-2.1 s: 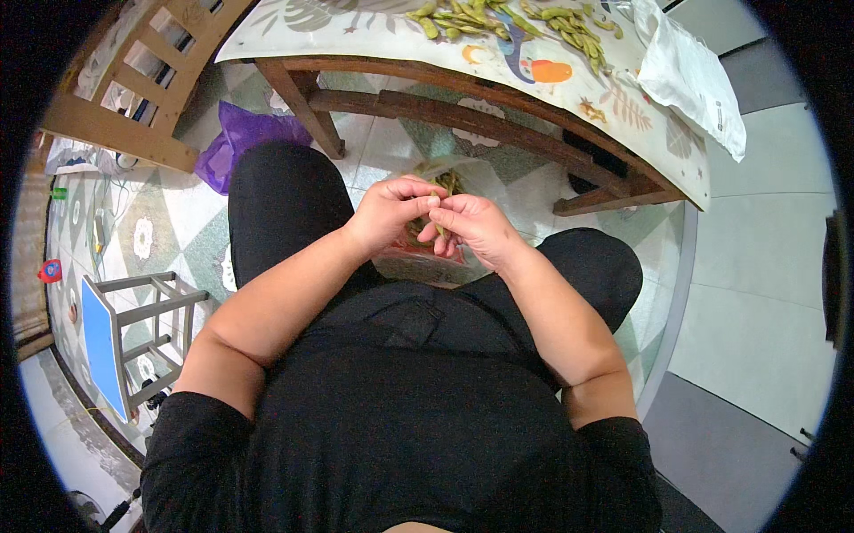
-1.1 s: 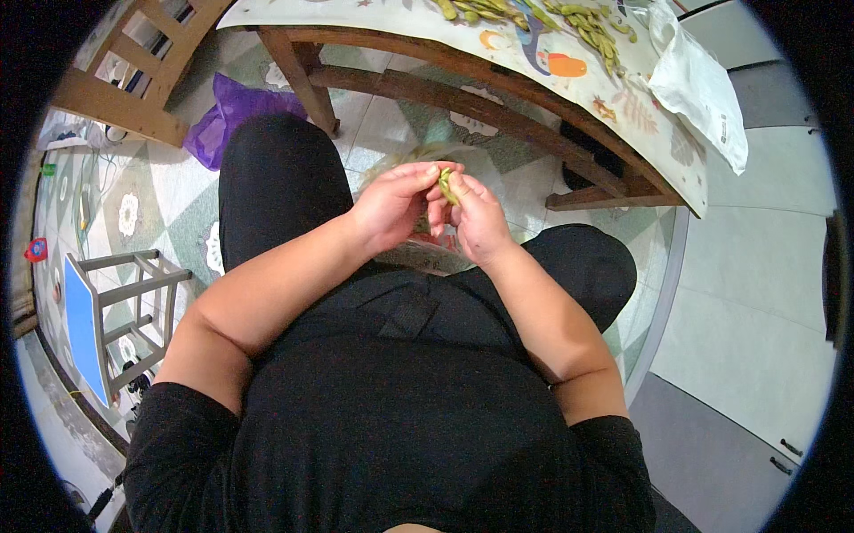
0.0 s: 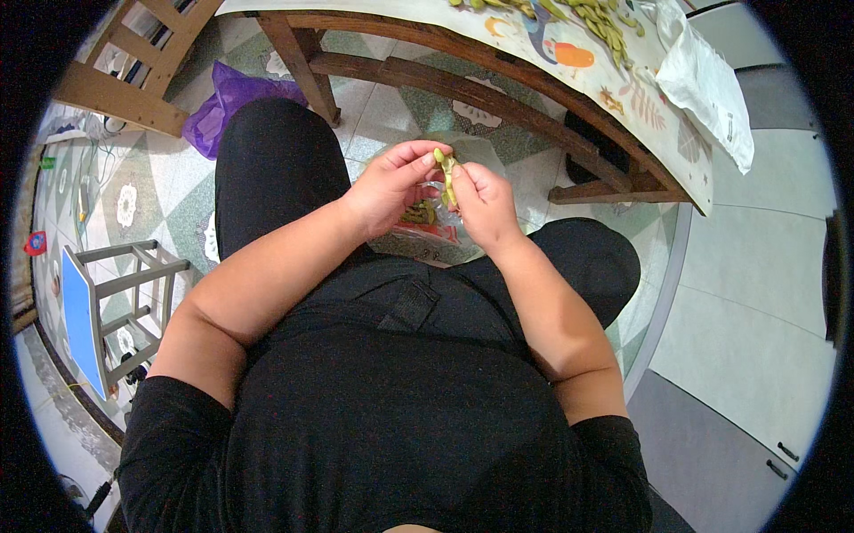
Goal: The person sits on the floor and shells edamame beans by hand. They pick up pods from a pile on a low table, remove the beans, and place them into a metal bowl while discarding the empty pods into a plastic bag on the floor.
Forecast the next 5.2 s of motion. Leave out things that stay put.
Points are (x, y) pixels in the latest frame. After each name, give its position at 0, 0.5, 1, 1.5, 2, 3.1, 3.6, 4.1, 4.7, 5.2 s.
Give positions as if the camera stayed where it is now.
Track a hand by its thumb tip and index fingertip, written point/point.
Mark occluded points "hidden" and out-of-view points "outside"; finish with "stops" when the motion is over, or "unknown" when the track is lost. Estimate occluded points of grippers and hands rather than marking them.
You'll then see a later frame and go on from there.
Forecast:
green edamame pod: (447, 176) (452, 172) (443, 160) (440, 171) (432, 175) (438, 158) (439, 168) (430, 193) hidden hidden
left hand: (431, 157)/(446, 152) (440, 170)/(442, 170) (434, 163)/(433, 167) (429, 165)/(437, 167) (430, 177)/(435, 179) (434, 173)/(433, 172) (433, 176)/(431, 177) (431, 189)/(434, 195) (432, 43)/(434, 36) outside
right hand: (453, 171)/(451, 191) (456, 164)/(446, 182) (447, 171)/(440, 191) (445, 180)/(434, 192) (436, 193)/(448, 194) (447, 170)/(440, 189) (443, 184)/(431, 202) (434, 209)/(444, 210) (450, 168)/(462, 179) (448, 179)/(455, 185)

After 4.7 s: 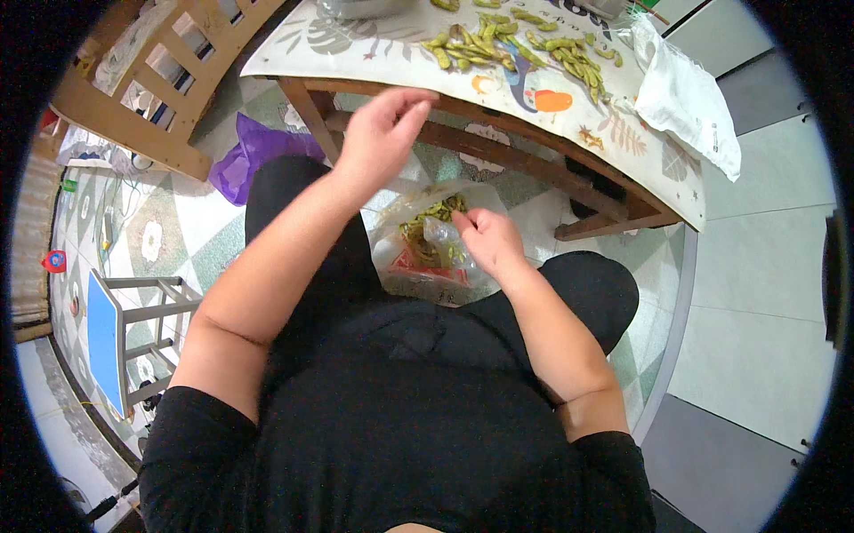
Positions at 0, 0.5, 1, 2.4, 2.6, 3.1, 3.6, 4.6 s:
green edamame pod: hidden (436, 36) (447, 213) (446, 234) (450, 224) (444, 212) (452, 228) hidden
left hand: (429, 106)/(430, 98) (422, 34)/(412, 32) (436, 213)/(432, 210) (440, 212)/(444, 221) (437, 208)/(447, 215) (436, 212)/(453, 218) (444, 219)/(447, 220) (432, 59)/(427, 48)
right hand: (455, 216)/(466, 224) (453, 225)/(461, 230) (449, 230)/(445, 214) (452, 222)/(444, 234) (458, 214)/(450, 227) (445, 214)/(447, 223) (453, 213)/(450, 217) (460, 208)/(455, 209)

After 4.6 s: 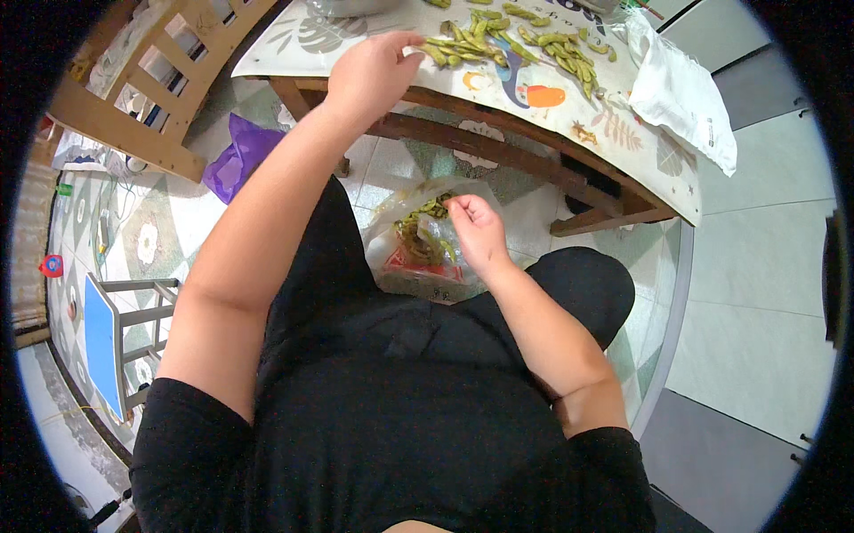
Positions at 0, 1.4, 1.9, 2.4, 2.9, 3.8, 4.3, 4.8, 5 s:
green edamame pod: (431, 52) (439, 238) (442, 242) (442, 223) (440, 215) (436, 221) (444, 225) (441, 208) (438, 207)
handful of shelled edamame beans: hidden (410, 214) (414, 226) (419, 237) (427, 237) (426, 238) (425, 244) (422, 244) (419, 242)
left hand: (420, 56)/(415, 45) (436, 217)/(434, 216) (437, 223)/(439, 220) (431, 209)/(437, 209) (428, 209)/(439, 205) (429, 216)/(440, 211) (433, 217)/(440, 221) stops
right hand: (451, 205)/(447, 206) (439, 224)/(433, 231) (446, 225)/(437, 233) (444, 212)/(438, 223) (443, 215)/(442, 215) (442, 221)/(444, 222) (443, 214)/(442, 218) (447, 208)/(450, 210) (445, 209)/(442, 227)

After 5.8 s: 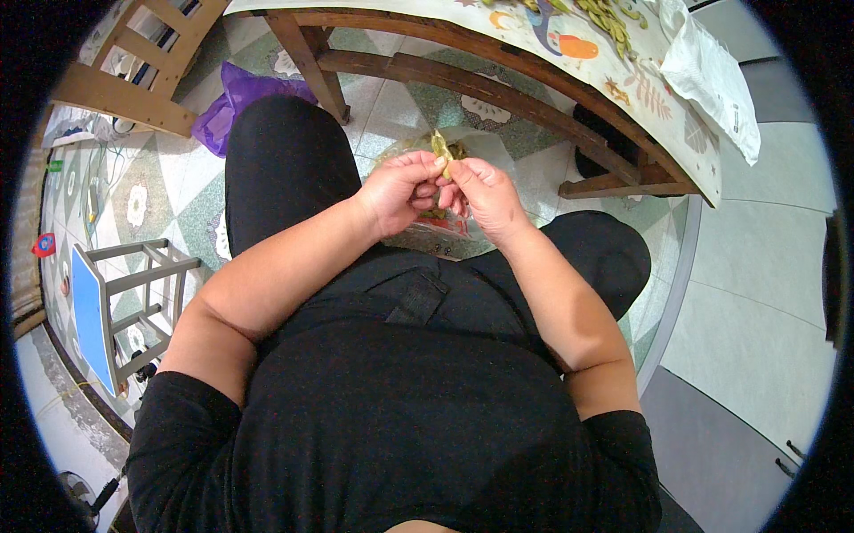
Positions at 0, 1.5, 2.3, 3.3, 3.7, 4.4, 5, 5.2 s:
green edamame pod: hidden hidden hidden (474, 144) (454, 166) (457, 175) (462, 159) (466, 152)
handful of shelled edamame beans: hidden (389, 10) outside hidden hidden hidden hidden hidden
left hand: (440, 165)/(439, 172) outside outside (461, 145)/(460, 136) (451, 163)/(452, 159) (454, 161)/(453, 163) (453, 149)/(462, 159) (453, 147)/(461, 150)
right hand: (453, 163)/(443, 182) (483, 146)/(478, 171) (449, 166)/(457, 182) (477, 152)/(469, 153) (459, 168)/(453, 177) (465, 167)/(458, 176) (470, 154)/(464, 163) (469, 152)/(465, 162)

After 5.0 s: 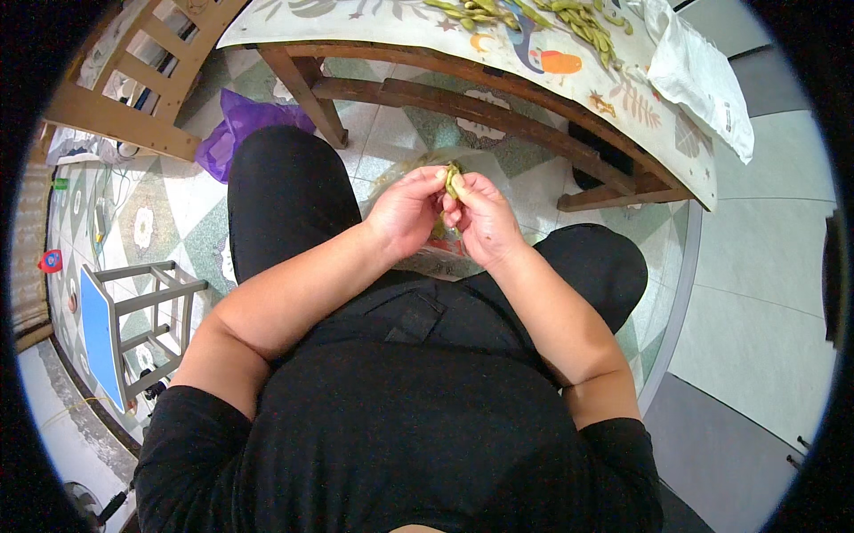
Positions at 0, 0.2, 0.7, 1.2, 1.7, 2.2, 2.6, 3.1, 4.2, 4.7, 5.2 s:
green edamame pod: hidden hidden hidden hidden hidden hidden hidden hidden hidden (514, 27) (449, 198)
left hand: (443, 173)/(452, 183) (443, 171)/(451, 174) (436, 175)/(445, 178) (443, 181)/(445, 180) (439, 177)/(446, 179) (445, 190)/(445, 192) (438, 184)/(440, 187) (435, 182)/(443, 184) (427, 167)/(440, 169) (434, 167)/(444, 170) (444, 178)/(451, 168)
right hand: (460, 177)/(455, 187) (459, 176)/(455, 185) (453, 185)/(453, 189) (451, 187)/(449, 194) (457, 177)/(455, 180) (453, 182)/(451, 181) (454, 183)/(454, 185) (449, 188)/(449, 189) (491, 29)/(496, 26) (517, 40)/(520, 31) (454, 188)/(446, 188)

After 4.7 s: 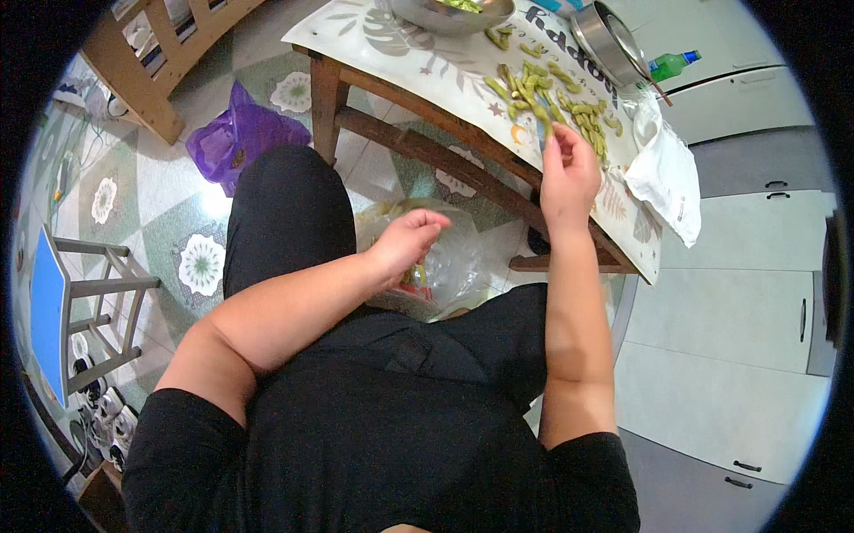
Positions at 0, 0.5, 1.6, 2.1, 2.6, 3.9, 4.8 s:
green edamame pod: (548, 128) (451, 255) (448, 266) (449, 259) (448, 261) (446, 232) (446, 226)
left hand: (441, 224)/(447, 228) (452, 237)/(456, 229) (446, 241)/(443, 243) (448, 239)/(446, 242) (443, 234)/(445, 240) (444, 244)/(441, 246) (440, 235)/(435, 246)
right hand: (548, 140)/(551, 132) (459, 248)/(451, 246) (452, 249)/(447, 256) (454, 244)/(447, 250) (454, 243)/(448, 254) (456, 234)/(443, 230) (450, 241)/(437, 254)

